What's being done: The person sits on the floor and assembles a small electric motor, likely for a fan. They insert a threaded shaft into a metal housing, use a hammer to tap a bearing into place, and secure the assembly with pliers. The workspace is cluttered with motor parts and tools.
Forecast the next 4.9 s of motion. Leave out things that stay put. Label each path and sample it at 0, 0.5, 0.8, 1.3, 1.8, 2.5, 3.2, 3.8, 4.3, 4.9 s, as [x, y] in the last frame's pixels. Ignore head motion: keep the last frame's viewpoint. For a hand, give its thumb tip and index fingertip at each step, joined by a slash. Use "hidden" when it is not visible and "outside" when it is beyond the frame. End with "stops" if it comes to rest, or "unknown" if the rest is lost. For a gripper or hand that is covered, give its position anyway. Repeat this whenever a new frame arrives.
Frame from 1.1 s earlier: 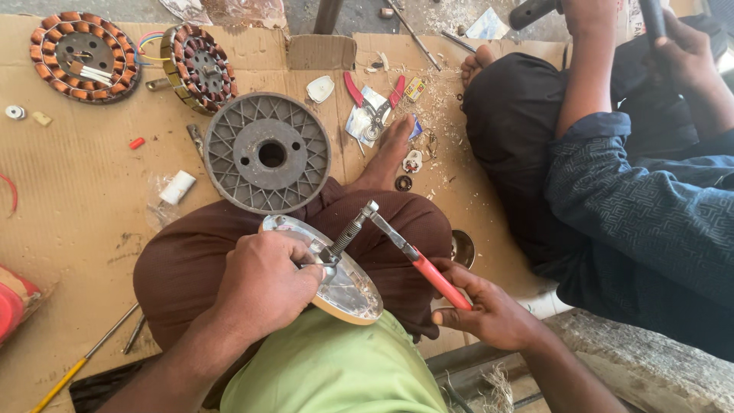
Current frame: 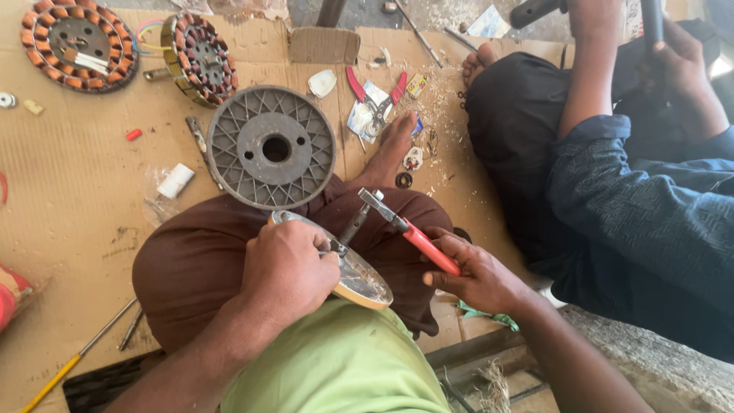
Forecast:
round metal motor cover with threaded shaft: [336, 262] [334, 260] [325, 265] [310, 265] [347, 270] [350, 218] [345, 217] [364, 223] [346, 225] [356, 232]
red-handled combination pliers: [413, 235] [407, 231] [391, 234] [378, 238] [432, 273] [409, 273] [390, 270] [386, 270] [385, 270] [394, 267]
left hand: [330, 255]/[327, 254] [329, 254]/[324, 251] [320, 260]/[310, 249] [295, 257]/[287, 248] [359, 294]/[356, 286] [364, 263]/[383, 207] [354, 267]/[344, 193] [361, 264]/[360, 196] [347, 248]/[343, 192] [369, 278]/[368, 202]
right hand: [427, 281]/[431, 263] [437, 265]/[426, 219] [417, 273]/[411, 224] [411, 288]/[404, 247] [435, 339]/[446, 272] [418, 328]/[414, 291] [395, 322]/[396, 289] [388, 319]/[394, 282] [386, 320]/[401, 276] [394, 317]/[396, 277]

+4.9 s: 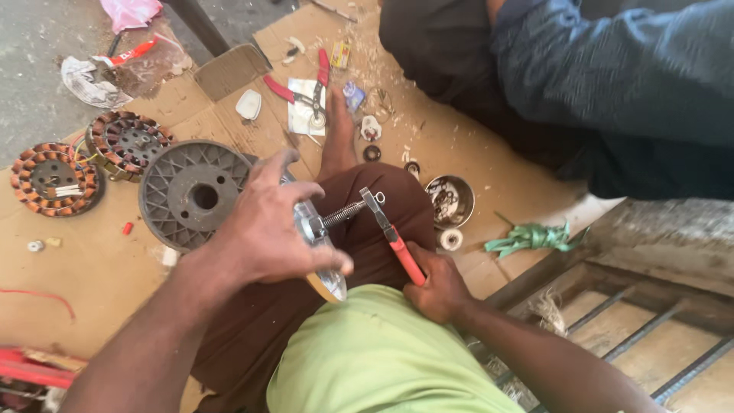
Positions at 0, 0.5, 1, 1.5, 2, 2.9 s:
round metal motor cover with threaded shaft: [310, 232] [312, 235] [305, 250] [326, 245] [324, 234] [322, 253]
red-handled combination pliers: [393, 239] [396, 233] [394, 233] [397, 234] [396, 243] [399, 264]
left hand: [338, 269]/[313, 197] [334, 222]/[310, 177] [319, 235]/[290, 219] [355, 281]/[321, 244] [347, 256]/[314, 219] [255, 168]/[319, 186]
right hand: [409, 287]/[400, 247] [406, 275]/[404, 235] [380, 287]/[393, 240] [406, 270]/[394, 240] [400, 273]/[389, 241] [406, 287]/[399, 251]

